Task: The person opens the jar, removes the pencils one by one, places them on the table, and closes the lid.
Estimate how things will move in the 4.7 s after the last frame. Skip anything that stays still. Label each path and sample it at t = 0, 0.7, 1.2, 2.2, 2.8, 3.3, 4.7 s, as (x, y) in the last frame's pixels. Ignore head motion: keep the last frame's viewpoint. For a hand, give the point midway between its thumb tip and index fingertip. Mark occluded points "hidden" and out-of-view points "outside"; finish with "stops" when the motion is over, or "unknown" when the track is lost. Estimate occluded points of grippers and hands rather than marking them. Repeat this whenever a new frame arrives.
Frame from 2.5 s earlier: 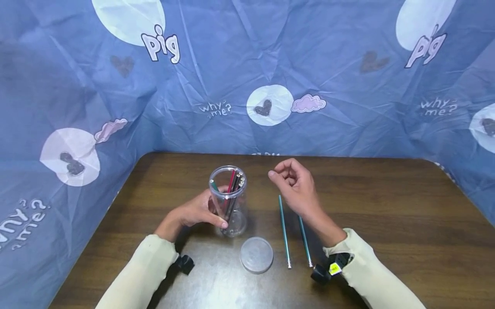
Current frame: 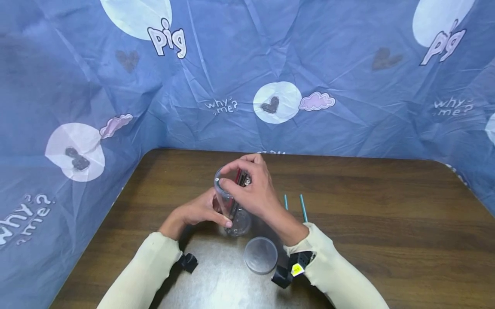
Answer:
teal pencil: (225, 204) (224, 204) (224, 203) (224, 201) (223, 198) (224, 194) (251, 163)
right hand: (221, 177) (220, 181) (221, 182) (219, 180) (217, 177) (216, 172) (260, 137)

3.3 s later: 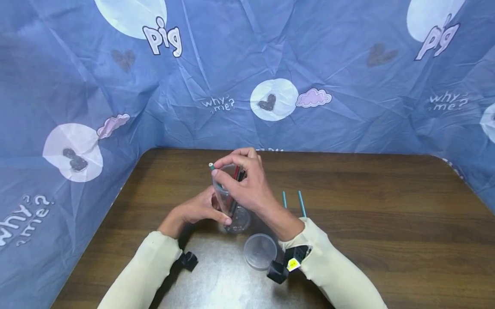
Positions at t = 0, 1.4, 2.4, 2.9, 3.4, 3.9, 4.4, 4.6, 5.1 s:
teal pencil: (222, 192) (248, 160) (280, 141) (323, 140) (323, 161) (324, 181) (326, 204) (327, 210) (325, 220)
right hand: (214, 170) (256, 135) (301, 117) (341, 113) (328, 130) (320, 149) (315, 169) (316, 175) (314, 185)

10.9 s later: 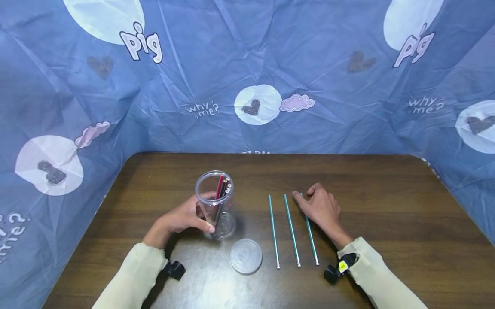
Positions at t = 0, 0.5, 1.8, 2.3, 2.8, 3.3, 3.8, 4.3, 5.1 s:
right hand: (296, 191) (298, 189) (281, 177) (262, 175) (236, 174) (231, 179) (227, 180) (222, 181) (220, 181)

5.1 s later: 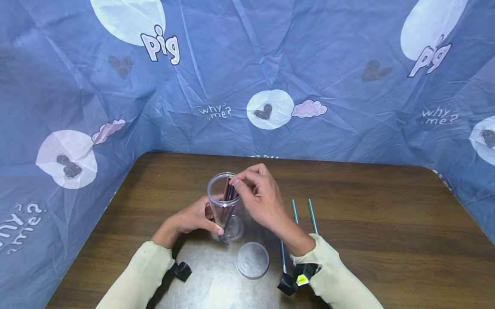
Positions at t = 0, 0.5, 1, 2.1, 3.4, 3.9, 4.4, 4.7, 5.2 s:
dark blue pencil: (227, 207) (227, 207) (229, 203) (242, 186) (245, 183) (261, 172) (280, 165) (296, 160) (303, 161)
right hand: (232, 182) (232, 182) (235, 177) (263, 162) (259, 157) (281, 154) (308, 147) (329, 142) (334, 142)

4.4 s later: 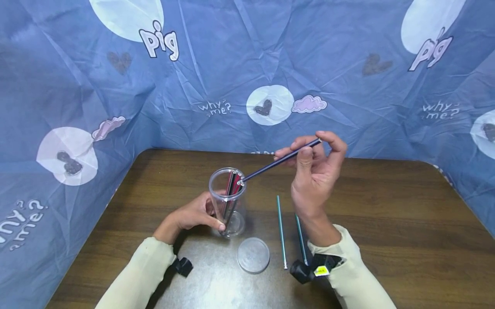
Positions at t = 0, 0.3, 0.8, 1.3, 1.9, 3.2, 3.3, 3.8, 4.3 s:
dark blue pencil: (280, 160) (296, 156) (303, 157) (327, 174) (340, 208) (340, 228) (340, 229) stops
right hand: (308, 142) (329, 137) (334, 137) (341, 143) (331, 170) (325, 193) (324, 195) (324, 198) (323, 199)

